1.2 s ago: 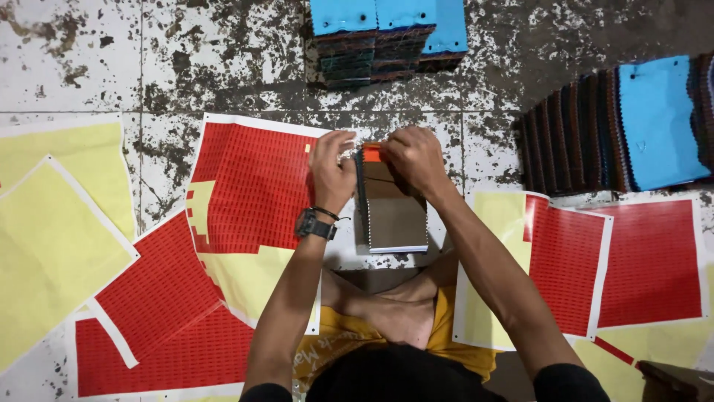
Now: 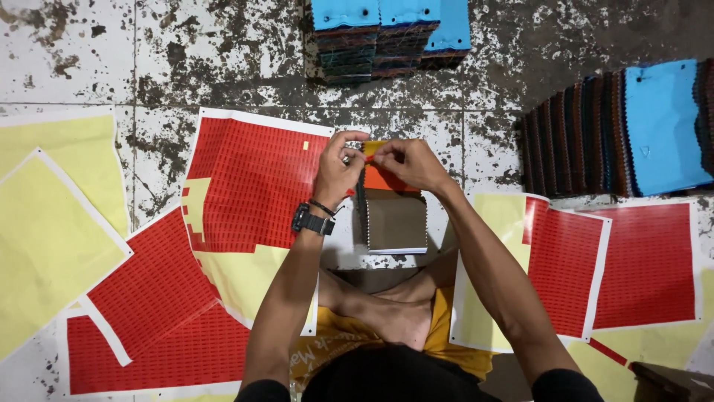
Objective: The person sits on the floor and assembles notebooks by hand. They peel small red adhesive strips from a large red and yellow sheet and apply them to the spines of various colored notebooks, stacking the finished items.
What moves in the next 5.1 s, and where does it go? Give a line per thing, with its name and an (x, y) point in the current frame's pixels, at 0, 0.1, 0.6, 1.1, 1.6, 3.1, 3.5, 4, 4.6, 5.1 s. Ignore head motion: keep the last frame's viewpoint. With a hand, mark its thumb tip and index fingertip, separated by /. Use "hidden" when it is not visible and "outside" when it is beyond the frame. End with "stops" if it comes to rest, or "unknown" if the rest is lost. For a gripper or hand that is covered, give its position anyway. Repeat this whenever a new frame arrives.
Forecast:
small red sticker: hidden hidden hidden hidden hidden hidden (368, 176) (374, 152) (374, 148) hidden
left hand: (358, 159)/(366, 135) (359, 160)/(368, 137) (350, 167)/(365, 154) (353, 164)/(366, 145) (350, 152)/(357, 128) (346, 146)/(348, 136) (371, 130)/(375, 125) (345, 152)/(353, 146) (358, 161)/(368, 153) (344, 140)/(348, 131)
right hand: (378, 163)/(375, 160) (379, 165)/(378, 162) (380, 153)/(377, 154) (388, 151)/(388, 144) (384, 168)/(382, 160) (387, 170)/(390, 164) (379, 168)/(373, 168) (380, 152)/(377, 151) (396, 146)/(389, 137) (388, 179)/(388, 170)

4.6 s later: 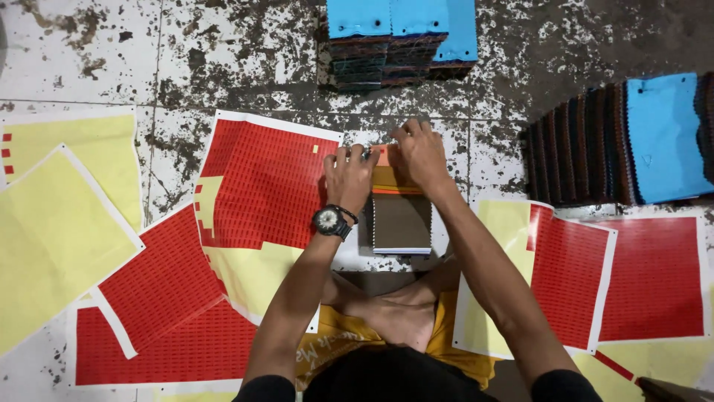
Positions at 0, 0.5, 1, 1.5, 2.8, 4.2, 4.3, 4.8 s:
small red sticker: hidden (349, 181) (377, 174) (381, 150) hidden hidden hidden hidden
small red sticker: hidden hidden hidden hidden (375, 181) (381, 151) (381, 151) hidden
left hand: (366, 163)/(376, 156) (353, 142)/(358, 134) (373, 131)/(379, 130) (359, 159)/(367, 152) (376, 126)/(391, 127) (361, 163)/(372, 150) (357, 161)/(369, 145) (373, 148)/(387, 157)
right hand: (403, 150)/(396, 142) (394, 181)/(395, 173) (383, 178)/(381, 174) (390, 157)/(390, 160) (385, 180)/(380, 176) (402, 153)/(402, 156) (399, 155)/(401, 154) (404, 196)/(406, 170)

